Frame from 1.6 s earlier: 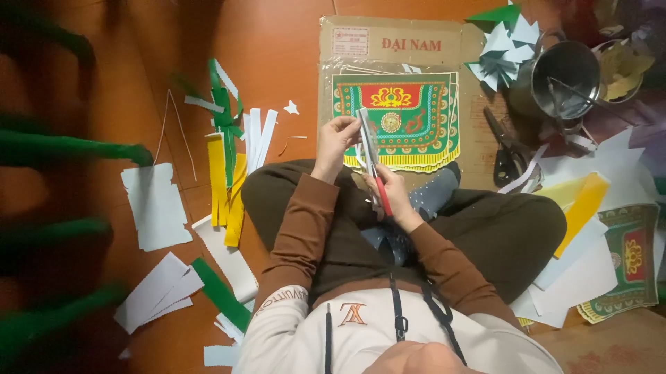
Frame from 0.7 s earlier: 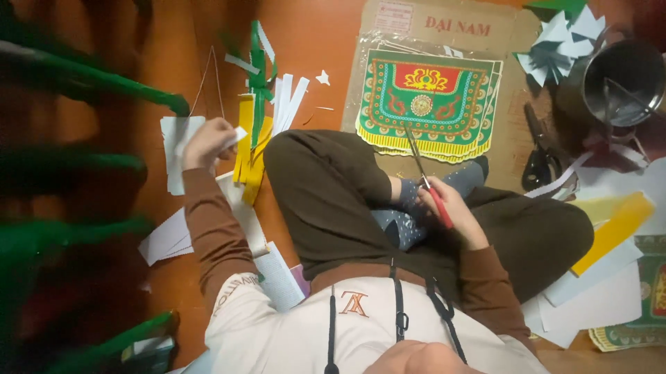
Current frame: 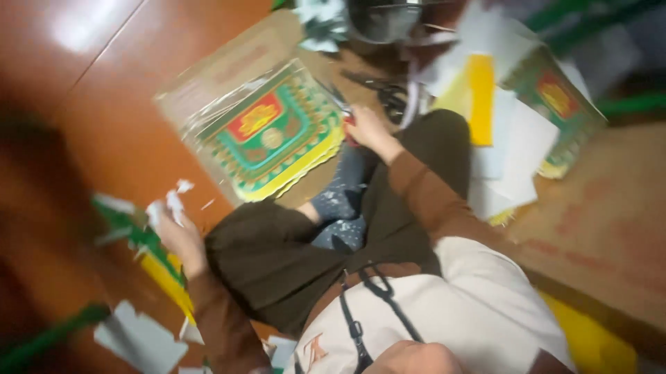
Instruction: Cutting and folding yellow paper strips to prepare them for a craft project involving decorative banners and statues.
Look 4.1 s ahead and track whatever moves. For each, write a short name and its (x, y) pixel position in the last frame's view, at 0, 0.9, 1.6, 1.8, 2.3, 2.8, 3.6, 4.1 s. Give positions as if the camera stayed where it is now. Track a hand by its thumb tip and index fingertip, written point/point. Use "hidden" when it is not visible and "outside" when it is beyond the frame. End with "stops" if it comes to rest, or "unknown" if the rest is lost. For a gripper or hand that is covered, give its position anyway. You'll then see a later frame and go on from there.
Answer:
folded pale yellow paper sheet: (456, 99) (452, 91) (536, 38) (405, 93) (284, 202) (248, 137) (262, 135) (264, 130)
golden yellow paper strip: (481, 100) (475, 80) (527, 136) stops
left hand: (176, 205)/(160, 200) (313, 201)/(302, 192) (315, 195)/(311, 188) (325, 187)/(292, 153) (251, 200)/(255, 197) (255, 167)/(249, 161) (261, 172)/(264, 175) (256, 171)/(255, 170)
right hand: (346, 126)/(350, 112) (440, 90)/(430, 90) (548, 53)/(547, 46) (444, 104)/(435, 97) (297, 170)/(310, 169) (293, 133)/(289, 126) (295, 144)/(299, 148) (306, 135)/(311, 133)

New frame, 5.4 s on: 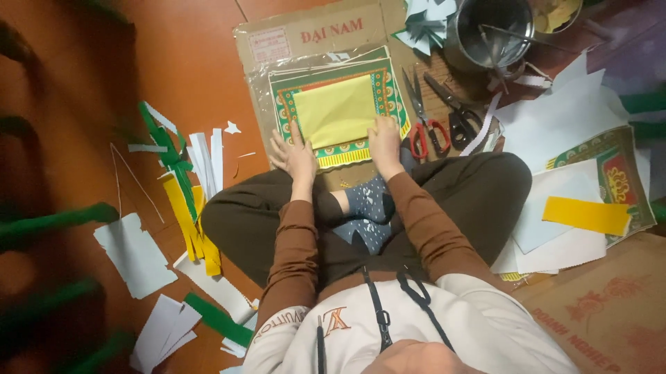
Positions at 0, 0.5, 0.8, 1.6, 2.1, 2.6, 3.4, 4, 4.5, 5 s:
red-handled scissors: (423, 117) (423, 117) (423, 109) (356, 198) (342, 174) (343, 175) (341, 163) (342, 154) (335, 134) (382, 93)
folded pale yellow paper sheet: (335, 111) (327, 113) (308, 120) (324, 112) (338, 119) (340, 118) (348, 130) (343, 125) (342, 127) (348, 139)
left hand: (308, 141)/(293, 120) (322, 139)/(319, 139) (296, 139)/(295, 135) (304, 127)/(306, 129) (319, 136)/(319, 140) (322, 136)/(322, 140) (330, 148)/(328, 150) (324, 143)/(323, 145) (326, 149)/(325, 150) (322, 144)/(321, 146)
right hand: (367, 130)/(375, 115) (342, 149)/(345, 149) (420, 133)/(429, 110) (363, 196)/(347, 207) (341, 175)/(337, 181) (337, 179)/(338, 188) (335, 158)/(333, 173) (341, 146)/(339, 160) (324, 132)/(324, 143) (376, 117)/(380, 107)

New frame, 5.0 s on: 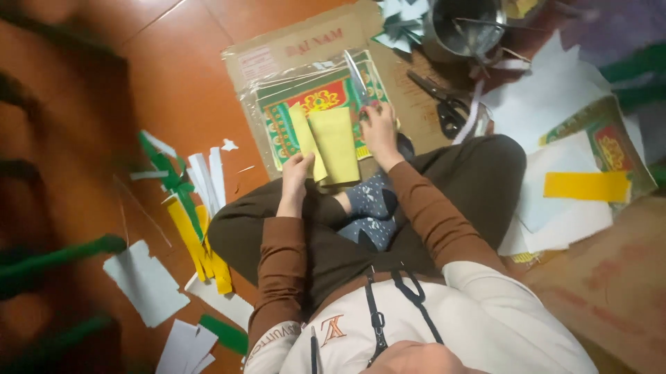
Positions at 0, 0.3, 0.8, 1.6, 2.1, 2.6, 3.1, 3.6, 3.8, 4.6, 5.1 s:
folded pale yellow paper sheet: (335, 145) (341, 139) (526, 98) (544, 94) stops
narrow pale yellow paper strip: (307, 142) (313, 140) (316, 145) (320, 142) (325, 136) (327, 136) (330, 132) (335, 139) (338, 142) (306, 146) (309, 127)
creased pale yellow paper strip: hidden hidden hidden hidden hidden (292, 132) (303, 135) (254, 138) stops
left hand: (310, 153)/(310, 155) (316, 152)/(315, 156) (316, 162)/(308, 162) (315, 151)/(318, 151) (329, 155)/(317, 149) (300, 142)/(296, 144) (325, 167)/(312, 144) (323, 160)/(330, 150) (332, 165)/(335, 158) (314, 145)/(320, 143) (348, 161)/(339, 153)
right hand: (360, 122)/(363, 111) (346, 146)/(349, 134) (528, 107)/(539, 111) (334, 161)/(333, 159) (333, 168)/(335, 169) (344, 163)/(350, 164) (328, 165)/(331, 149) (339, 153)/(347, 143) (344, 155)/(349, 140) (338, 159)/(337, 161) (350, 134)/(353, 137)

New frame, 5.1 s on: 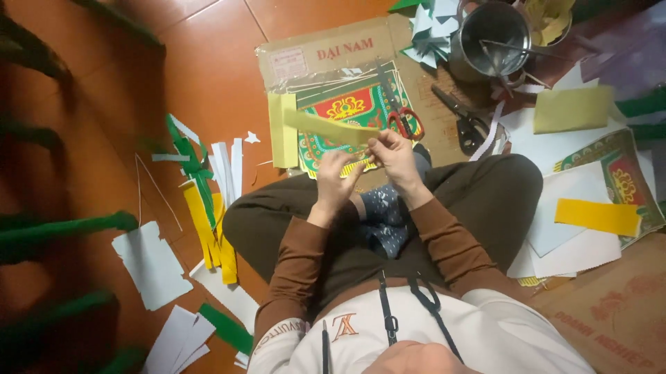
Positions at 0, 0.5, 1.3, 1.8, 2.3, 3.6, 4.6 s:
red-handled scissors: (396, 107) (396, 107) (346, 165) (342, 175) (346, 174) (347, 176) (351, 181)
narrow pale yellow paper strip: (331, 129) (315, 157) (294, 152) (302, 155) (308, 155) (313, 120) (330, 117)
left hand: (366, 165)/(358, 157) (352, 148)/(345, 155) (325, 138)/(326, 143) (332, 141)/(331, 147) (340, 144)/(338, 149) (344, 148)/(335, 144) (340, 159)/(331, 146)
right hand: (370, 139)/(373, 143) (354, 148)/(361, 159) (352, 193)/(351, 167) (342, 180)/(340, 175) (349, 190)/(346, 181) (350, 191)/(346, 183) (360, 194)/(354, 190)

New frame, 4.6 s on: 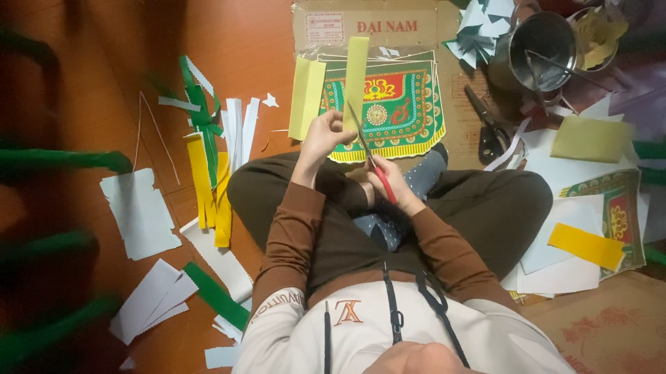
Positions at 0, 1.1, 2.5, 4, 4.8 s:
narrow pale yellow paper strip: (355, 88) (350, 113) (362, 115) (371, 136) (364, 141)
left hand: (357, 135)/(349, 120) (363, 124)/(357, 133) (366, 126)/(361, 128) (371, 135)/(364, 139) (369, 141)/(361, 140)

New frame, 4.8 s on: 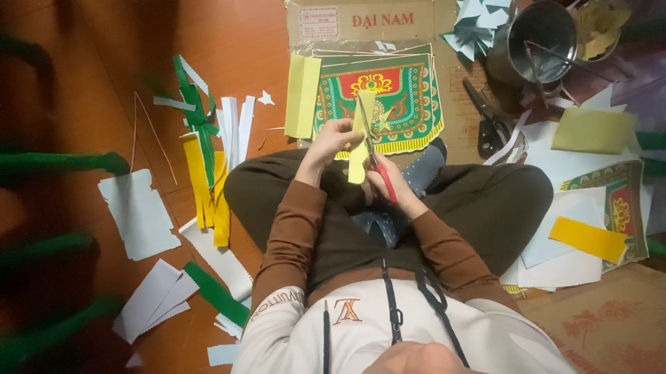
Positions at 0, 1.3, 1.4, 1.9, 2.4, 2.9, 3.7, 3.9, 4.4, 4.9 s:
red-handled scissors: (375, 159) (371, 160) (370, 161) (369, 158) (373, 161) (377, 158) (385, 169) (382, 169) (392, 148) (400, 148)
narrow pale yellow paper strip: (361, 136) (370, 145) (363, 147) (355, 154) (351, 158) (367, 165) (336, 168) (338, 167) (349, 138) (356, 133)
left hand: (367, 136)/(359, 136) (362, 120)/(359, 124) (358, 116)/(357, 124) (359, 116)/(359, 131) (352, 118)/(354, 123) (366, 129)/(363, 130) (365, 142)/(365, 141) (363, 142)/(363, 141) (323, 116)/(316, 113) (360, 122)/(357, 118)
right hand: (368, 181)/(362, 173) (359, 171)/(356, 163) (363, 156)/(357, 163) (358, 166)/(356, 163) (369, 179)/(364, 174) (363, 170)/(359, 157) (380, 184)/(379, 182) (379, 178)/(377, 181) (368, 163)/(379, 147) (387, 151)/(393, 140)

